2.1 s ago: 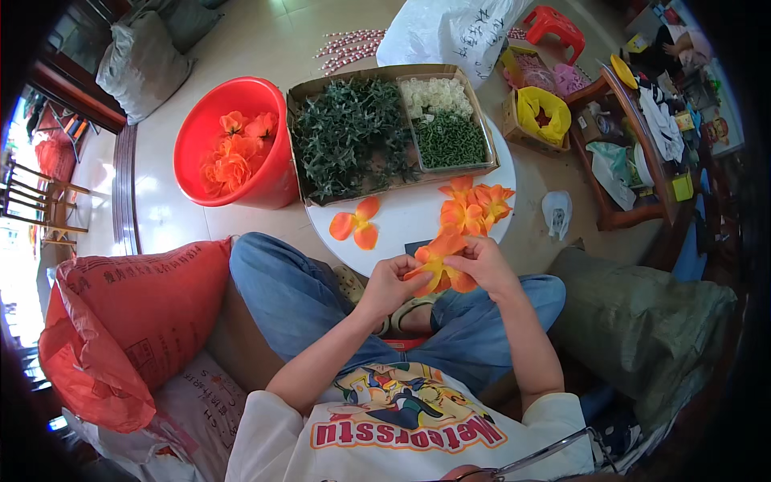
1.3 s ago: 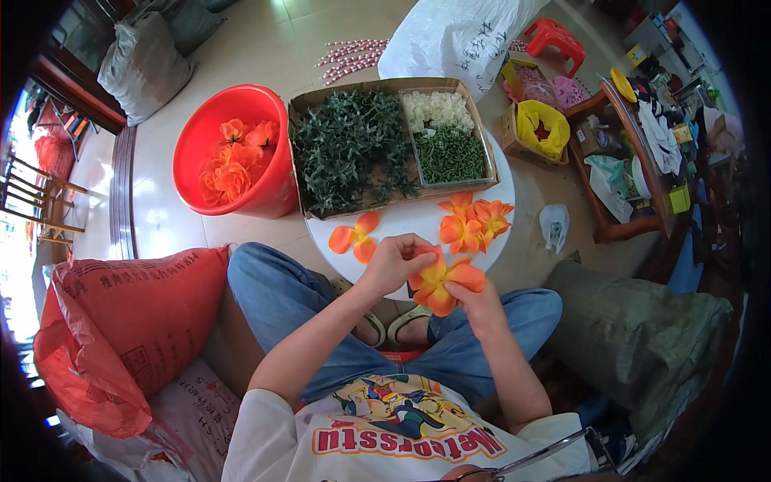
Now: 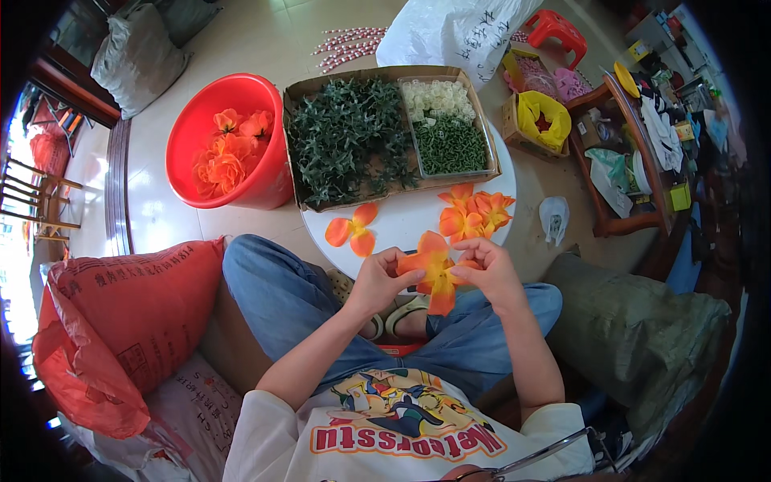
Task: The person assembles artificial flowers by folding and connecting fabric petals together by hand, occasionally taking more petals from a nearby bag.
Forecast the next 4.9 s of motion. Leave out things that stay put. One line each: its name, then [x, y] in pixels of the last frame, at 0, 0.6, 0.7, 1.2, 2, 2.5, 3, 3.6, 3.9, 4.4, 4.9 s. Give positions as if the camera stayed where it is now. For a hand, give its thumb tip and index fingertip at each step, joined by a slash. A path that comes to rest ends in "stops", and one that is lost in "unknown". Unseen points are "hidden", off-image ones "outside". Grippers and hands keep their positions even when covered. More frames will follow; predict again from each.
orange-yellow fabric petal layer: [435, 270] [435, 268] [434, 269] [438, 274] [438, 276] [439, 271] [403, 328] [410, 277] [408, 277] [388, 288] [392, 297]
left hand: [422, 271]/[418, 268] [424, 276]/[423, 270] [421, 277]/[420, 272] [423, 290]/[420, 291] [425, 290]/[423, 289] [420, 284]/[418, 277] [399, 317]/[408, 317] [423, 279]/[418, 267] [419, 283]/[414, 271] [390, 273]/[392, 269] [402, 281]/[402, 271]
right hand: [455, 269]/[455, 251] [437, 238]/[431, 232] [434, 249]/[427, 237] [466, 241]/[467, 239] [431, 245]/[435, 224] [456, 281]/[459, 272] [416, 354]/[414, 344] [434, 235]/[429, 242] [441, 234]/[433, 244] [453, 254]/[448, 257] [448, 260]/[453, 265]

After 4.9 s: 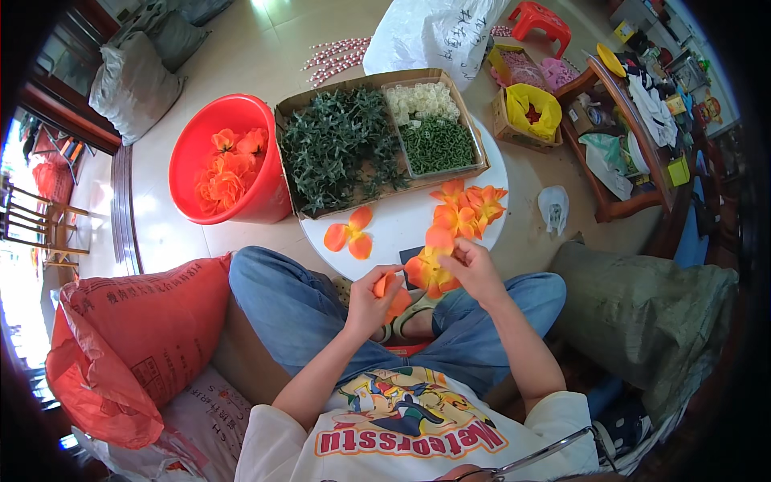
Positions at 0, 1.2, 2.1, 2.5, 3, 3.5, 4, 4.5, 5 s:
orange-yellow fabric petal layer: [392, 295] [403, 269] [379, 285] [403, 363] [395, 366] [393, 358] [379, 327] [380, 318] [405, 363]
orange-yellow fabric petal layer: [432, 266] [443, 273] [512, 272] [442, 325] [436, 336] [412, 312] [435, 305] [427, 304] [403, 332]
left hand: [399, 279]/[399, 269] [417, 257]/[421, 246] [384, 264]/[385, 265] [422, 326]/[430, 336] [424, 324]/[426, 334] [407, 314]/[409, 322] [377, 300]/[391, 293] [376, 302]/[396, 289] [402, 344]/[405, 328]
right hand: [442, 254]/[448, 259] [448, 274]/[443, 267] [515, 272]/[515, 263] [449, 345]/[444, 339] [443, 352]/[441, 350] [432, 362]/[442, 344] [445, 321]/[448, 308] [400, 355]/[409, 320] [415, 345]/[404, 353]

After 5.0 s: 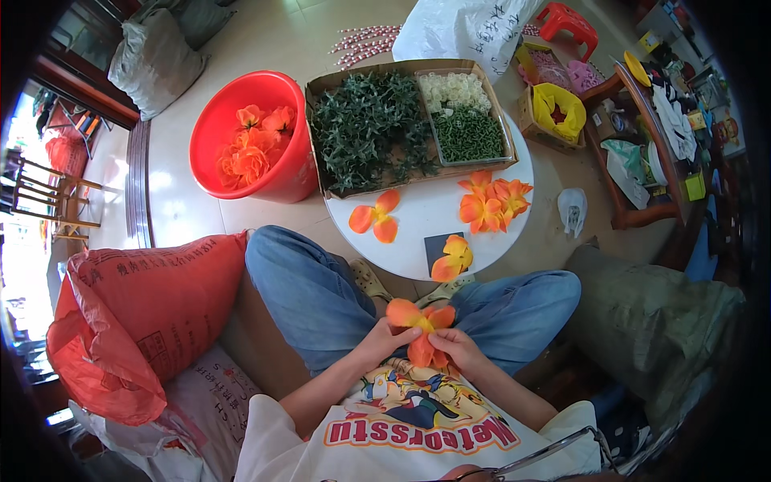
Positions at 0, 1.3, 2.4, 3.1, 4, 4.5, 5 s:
orange-yellow fabric petal layer: [422, 351] hidden hidden hidden [395, 335] [415, 337] [407, 321]
orange-yellow fabric petal layer: [422, 319] [432, 307] [473, 314] [437, 329] [465, 321] [448, 324] [435, 326]
left hand: [421, 331]/[423, 315] [436, 321]/[434, 302] [343, 252]/[341, 245] [424, 313]/[441, 314] [414, 347]/[411, 312] [430, 329]/[431, 320] [424, 313]/[432, 314]
right hand: [433, 333]/[421, 341] [437, 327]/[448, 336] [479, 323]/[482, 325] [446, 340]/[434, 344] [457, 338]/[460, 330] [444, 353]/[456, 348] [446, 334]/[451, 305]

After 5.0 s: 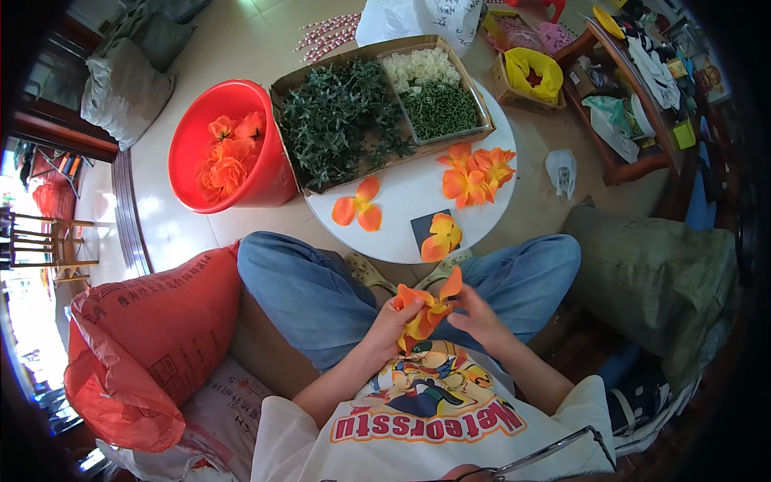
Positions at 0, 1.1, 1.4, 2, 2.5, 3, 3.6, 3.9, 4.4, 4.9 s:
orange-yellow fabric petal layer: [405, 307] [382, 307] [380, 305] [399, 302] [405, 315] [401, 237] [400, 224] [400, 225] [398, 225] [391, 243]
orange-yellow fabric petal layer: [434, 308] [409, 323] [420, 319] [436, 293] [436, 304] [443, 235] stops
left hand: [421, 297]/[429, 297] [412, 322]/[407, 314] [410, 315]/[409, 305] [424, 304]/[429, 292] [430, 321]/[435, 308] [429, 242]/[427, 239] [425, 229]/[418, 227] [425, 229]/[418, 230] [424, 228]/[418, 230] [416, 233]/[411, 235]
right hand: [446, 316]/[447, 285] [430, 309]/[418, 313] [434, 313]/[434, 306] [458, 298]/[466, 294] [455, 305]/[445, 303] [454, 240]/[454, 246] [455, 233]/[455, 240] [457, 234]/[456, 242] [458, 233]/[457, 241] [461, 234]/[459, 233]

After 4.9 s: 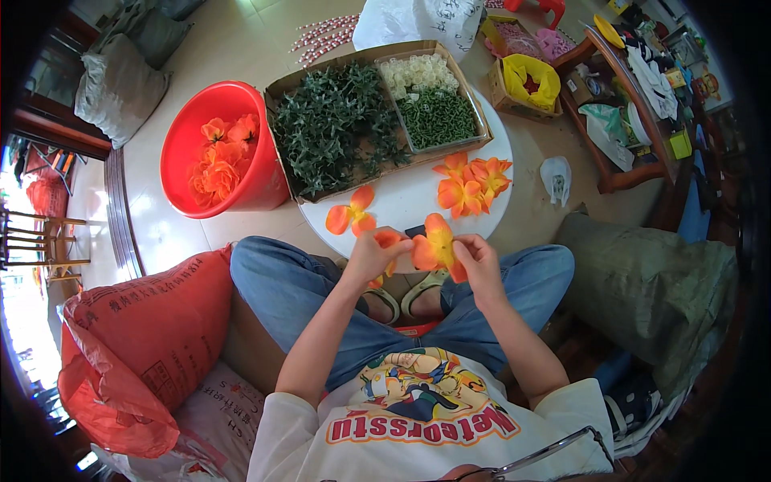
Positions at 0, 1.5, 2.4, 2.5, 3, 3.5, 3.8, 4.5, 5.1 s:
orange-yellow fabric petal layer: [384, 253] [435, 308] [440, 293] [440, 280] [435, 245] [436, 246] [435, 246] [435, 243] [451, 250]
left hand: [410, 243]/[405, 245] [422, 311]/[428, 300] [427, 305]/[432, 292] [430, 296]/[433, 281] [424, 257]/[419, 241] [421, 244]/[419, 241] [419, 239]/[418, 238] [407, 237]/[412, 235] [444, 258]/[445, 242]
right hand: [455, 245]/[453, 244] [452, 324]/[454, 309] [446, 298]/[447, 295] [446, 287]/[449, 284] [446, 248]/[451, 249] [450, 245]/[451, 248] [450, 246]/[449, 248] [465, 239]/[455, 241] [495, 237]/[490, 237]

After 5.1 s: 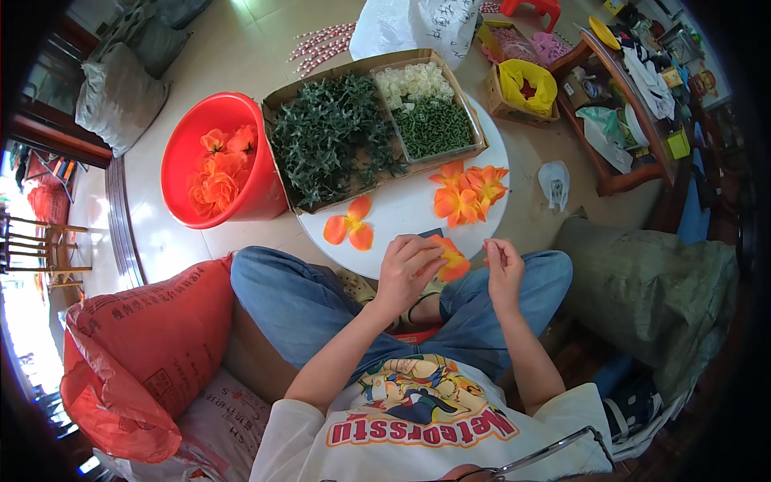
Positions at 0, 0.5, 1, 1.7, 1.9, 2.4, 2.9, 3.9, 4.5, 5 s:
green plastic calyx: hidden hidden hidden [385, 120] [386, 117] [389, 119] [397, 178] [434, 257] stops
left hand: [440, 266]/[440, 251] [441, 263]/[441, 253] [443, 264]/[442, 252] [444, 264]/[443, 253] [445, 263]/[442, 251] [420, 243]/[412, 225] [384, 180]/[393, 181] [426, 255]/[425, 251] [432, 268]/[433, 254] [430, 264]/[431, 255]
right hand: [491, 245]/[486, 245] [453, 160]/[455, 157] [409, 111]/[413, 105] [386, 123]/[385, 118] [390, 120]/[385, 116] [392, 114]/[395, 113] [411, 188]/[411, 183] [446, 256]/[443, 253] stops

